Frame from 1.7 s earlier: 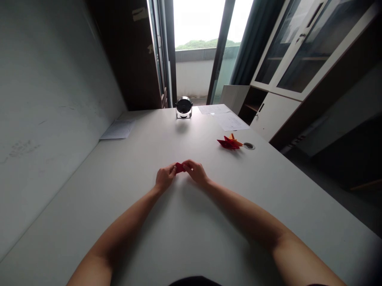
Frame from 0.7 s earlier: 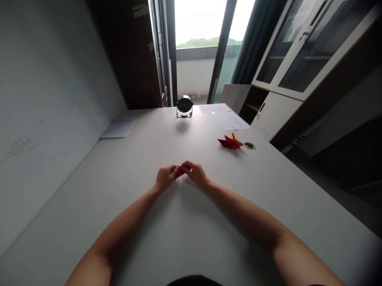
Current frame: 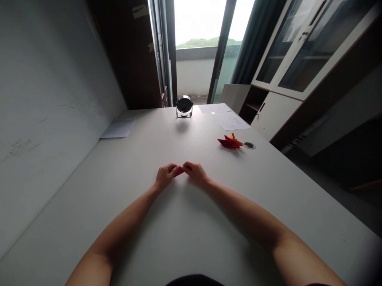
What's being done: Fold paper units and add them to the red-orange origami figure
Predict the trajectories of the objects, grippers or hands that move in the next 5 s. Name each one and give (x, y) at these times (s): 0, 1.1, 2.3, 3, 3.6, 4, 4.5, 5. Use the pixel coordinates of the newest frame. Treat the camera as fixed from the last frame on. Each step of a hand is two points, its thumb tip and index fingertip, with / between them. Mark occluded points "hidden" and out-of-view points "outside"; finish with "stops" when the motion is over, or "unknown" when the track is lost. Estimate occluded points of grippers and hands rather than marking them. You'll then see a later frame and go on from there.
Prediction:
left hand: (179, 168)/(179, 169) (174, 164)/(175, 167) (176, 164)/(177, 167) (176, 164)/(178, 166) (179, 167)/(181, 169) (183, 171)/(182, 162) (177, 168)/(180, 167) (179, 167)/(177, 159)

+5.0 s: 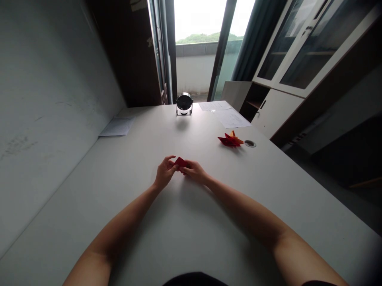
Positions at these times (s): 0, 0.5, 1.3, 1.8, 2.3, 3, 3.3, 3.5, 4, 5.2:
red folded origami paper: (180, 163) (179, 167) (178, 171) (179, 171) (177, 172) (176, 170) (175, 169) (175, 170) (173, 165) (174, 165)
left hand: (179, 166)/(176, 157) (178, 164)/(178, 164) (177, 166)/(178, 168) (177, 167)/(178, 168) (176, 166)/(176, 166) (175, 163)/(175, 164) (173, 161)/(173, 163) (173, 161)/(173, 163) (166, 158)/(166, 160) (170, 158)/(169, 160)

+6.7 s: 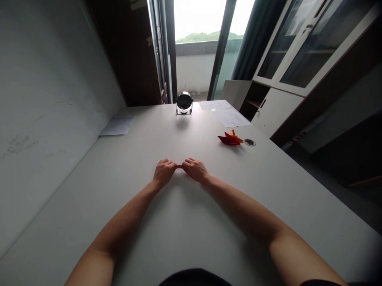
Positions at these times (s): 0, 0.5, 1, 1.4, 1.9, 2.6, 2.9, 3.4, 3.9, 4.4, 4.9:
red folded origami paper: (179, 166) (180, 167) (183, 160) (183, 160) (184, 163) (183, 161) (182, 161) (179, 160) (177, 159) (207, 143) (227, 141)
left hand: (179, 167)/(177, 169) (180, 168)/(178, 169) (179, 166)/(181, 167) (182, 168)/(183, 170) (182, 170)/(184, 172) (175, 161)/(175, 164) (175, 161)/(176, 163) (175, 163)/(175, 161) (172, 160)/(173, 159) (171, 161)/(172, 159) (173, 163)/(175, 163)
right hand: (181, 168)/(184, 168) (182, 167)/(183, 169) (184, 164)/(185, 166) (184, 163)/(184, 169) (186, 159)/(187, 168) (192, 154)/(194, 165) (192, 155)/(193, 166) (188, 158)/(188, 160) (188, 161)/(186, 162) (215, 147)/(214, 145) (233, 146)/(234, 147)

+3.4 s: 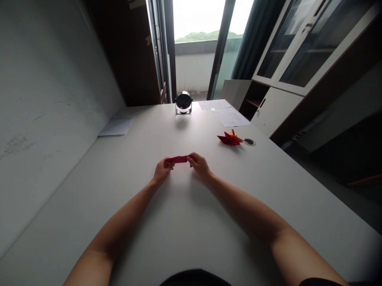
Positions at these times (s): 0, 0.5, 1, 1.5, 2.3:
red folded origami paper: (178, 160) (176, 159) (207, 142) (226, 141) (224, 142)
right hand: (188, 158)/(188, 160) (187, 161)/(186, 162) (215, 146)/(213, 145) (233, 145)/(234, 147) (194, 159)/(191, 153)

